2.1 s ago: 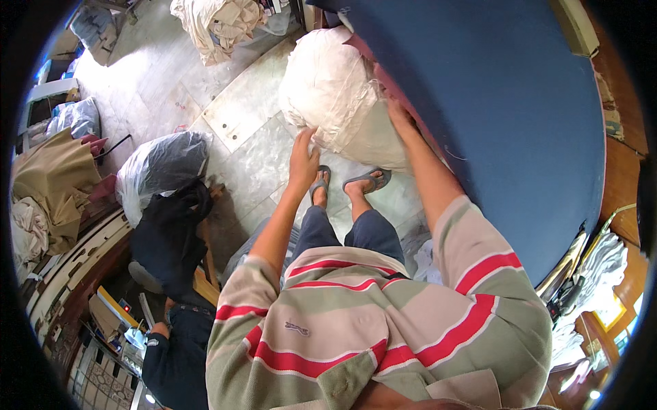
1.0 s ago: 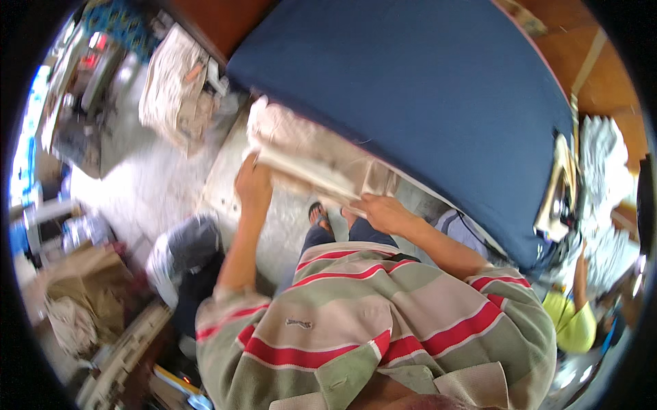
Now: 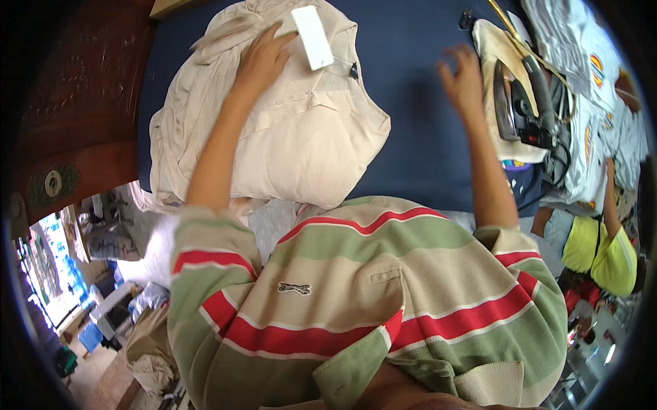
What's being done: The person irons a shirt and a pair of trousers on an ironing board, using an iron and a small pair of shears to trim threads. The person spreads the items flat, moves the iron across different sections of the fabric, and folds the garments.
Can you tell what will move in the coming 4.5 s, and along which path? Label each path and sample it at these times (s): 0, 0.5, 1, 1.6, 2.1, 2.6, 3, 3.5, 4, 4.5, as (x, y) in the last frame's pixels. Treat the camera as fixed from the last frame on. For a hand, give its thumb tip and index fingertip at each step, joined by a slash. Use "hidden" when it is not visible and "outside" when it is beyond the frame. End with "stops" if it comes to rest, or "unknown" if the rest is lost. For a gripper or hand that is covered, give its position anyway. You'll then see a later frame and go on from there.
cream button-up shirt with hang tag: (282, 118) (269, 108) (263, 109) (261, 108) (260, 106) (256, 110) (259, 110) (256, 110) (258, 110) (267, 91)
small black thread shears: (466, 19) (463, 12) (386, 55) (319, 87) (319, 90) (308, 72) (312, 82) (305, 91) (321, 77) (451, 6)
left hand: (284, 50)/(295, 31) (301, 97)/(302, 84) (297, 82)/(295, 84) (296, 79)/(298, 81) (296, 78)/(298, 82) (295, 99)/(288, 92) (291, 92)/(290, 93) (283, 88)/(285, 90) (271, 118)/(268, 111) (263, 58)/(269, 32)
right hand: (439, 63)/(446, 50) (458, 14)/(461, 7) (394, 40)/(380, 45) (323, 100)/(330, 98) (323, 101)/(330, 102) (314, 82)/(310, 77) (314, 94)/(315, 87) (310, 100)/(315, 94) (327, 87)/(328, 83) (417, 22)/(426, 20)

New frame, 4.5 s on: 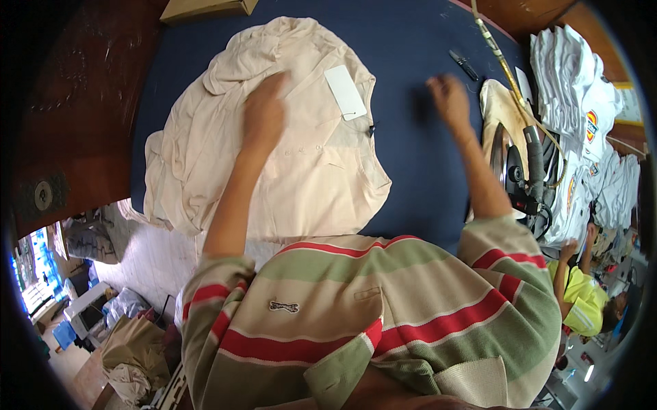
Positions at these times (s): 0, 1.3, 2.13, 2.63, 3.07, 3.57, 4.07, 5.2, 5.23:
cream button-up shirt with hang tag: (275, 138) (201, 182) (259, 240) (187, 49) (141, 157) (251, 96) (107, 212) (280, 146) (281, 145)
right hand: (429, 81)/(438, 78) outside unknown

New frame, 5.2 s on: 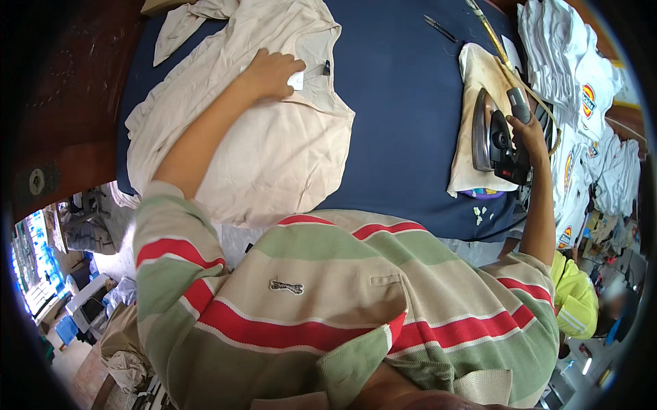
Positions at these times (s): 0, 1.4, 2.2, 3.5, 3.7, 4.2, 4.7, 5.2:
cream button-up shirt with hang tag: (251, 118) (245, 124) (259, 124) (97, 213) (206, 93) (220, 112) (211, 128) (208, 132)
steam iron with grey handle: (501, 135) (448, 120) (515, 126) (515, 126) (515, 126) (514, 123) (416, 117) (334, 106)
left hand: (287, 84)/(300, 66) (349, 125)/(356, 110) (312, 55)/(313, 50) unknown
right hand: (507, 116)/(515, 115) (452, 102)/(460, 72) (369, 144)/(372, 135) (97, 178)/(73, 164) (293, 111)/(281, 95) (515, 97)/(529, 95) (422, 96)/(426, 62) (316, 90)/(333, 67)

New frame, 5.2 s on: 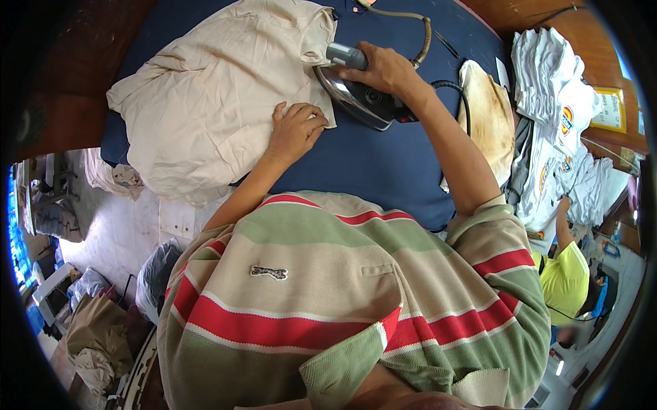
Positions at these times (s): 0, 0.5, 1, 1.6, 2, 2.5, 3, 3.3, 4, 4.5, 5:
cream button-up shirt with hang tag: (221, 100) (227, 98) (231, 88) (232, 88) (229, 85) (228, 84) (227, 87) (226, 88) (216, 95) (213, 90) (200, 101)
steam iron with grey handle: (361, 92) (371, 113) (362, 62) (368, 112) (385, 128) (437, 119) (498, 124) stops
left hand: (319, 129)/(323, 125) (321, 135)/(323, 126) (322, 132)/(330, 124) (320, 135)/(325, 125) (318, 132)/(321, 118) (303, 69)/(304, 59) (293, 47)/(302, 37) (292, 40)/(306, 23) (271, 52)/(292, 31) (238, 44)/(263, 13) (165, 53)/(188, 9)
right hand: (346, 76)/(361, 59) (359, 91)/(379, 88) (349, 32)/(367, 33) (357, 86)/(375, 83) (380, 107)/(397, 106) (446, 91)/(454, 90) (508, 97)/(518, 105) (358, 32)/(375, 41) (323, 31)/(338, 10) (285, 67)/(274, 54) (286, 35)/(271, 30)

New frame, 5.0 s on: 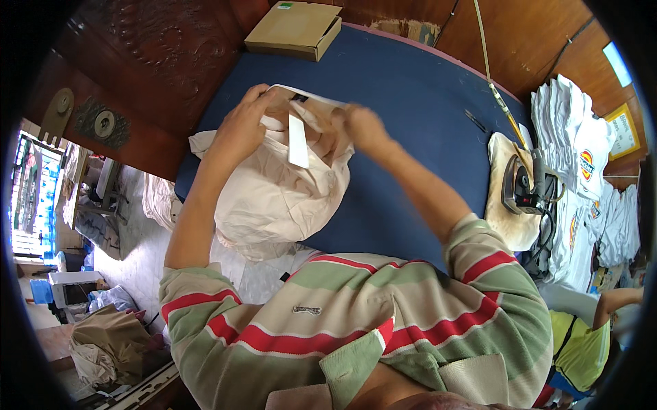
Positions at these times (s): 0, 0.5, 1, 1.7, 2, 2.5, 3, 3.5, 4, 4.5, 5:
cream button-up shirt with hang tag: (279, 169) (274, 155) (177, 144) (323, 150) (317, 153) (315, 154) (315, 152) (319, 155) (324, 151) (320, 153) (319, 154)
steam iron with grey handle: (525, 188) (525, 188) (525, 188) (522, 186) (510, 176) (422, 165) (417, 163) (424, 133) (416, 112) (410, 118) (416, 111)
left hand: (257, 124)/(275, 91) (194, 145)/(198, 100) outside (378, 149)/(388, 144) (373, 142)/(378, 137) (366, 155)/(374, 150) (366, 137)/(370, 134) (380, 91)/(381, 93) (382, 89)/(383, 86) (371, 91)/(367, 90) (364, 87)/(356, 82)
right hand: (346, 122)/(334, 117) (399, 67)/(359, 54) (231, 160)/(219, 113) (527, 168)/(541, 169) (513, 163)/(519, 153) (412, 145)/(425, 139) (403, 150)/(415, 143) (416, 110)/(424, 109) (404, 88)/(414, 87) (398, 98)/(405, 93) (403, 89)/(412, 85)

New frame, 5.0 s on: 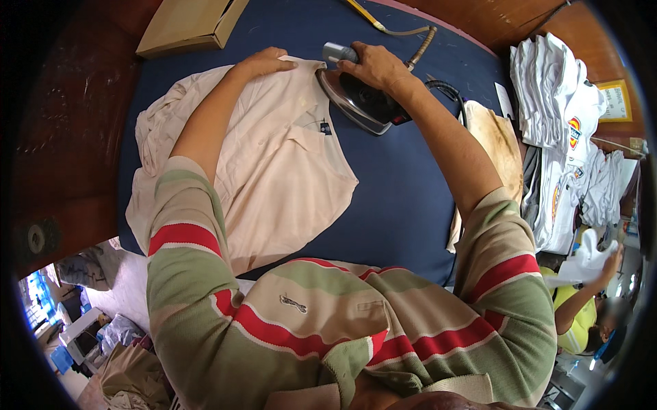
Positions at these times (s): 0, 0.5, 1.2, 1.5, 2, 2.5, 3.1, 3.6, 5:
cream button-up shirt with hang tag: (251, 159) (251, 159) (253, 159) (248, 164) (223, 204) (208, 236) (200, 252) (99, 239) (248, 182)
steam iron with grey handle: (361, 94) (365, 105) (363, 136) (416, 117) (499, 161) (509, 193) (509, 193) (509, 193) (391, 198)
left hand: (293, 62)/(283, 56) (289, 61)/(283, 53) (312, 60)/(309, 57) (290, 50)/(290, 44) (236, 51)/(238, 45) (167, 177)/(162, 156) (128, 224)/(135, 213) unknown
right hand: (341, 63)/(355, 53) (339, 75)/(352, 63) (345, 100)/(359, 90) (406, 76)/(419, 62) (487, 103)/(504, 87) (270, 119)/(258, 119) (290, 97)/(278, 103) (222, 300)/(166, 281) (389, 172)/(402, 152)

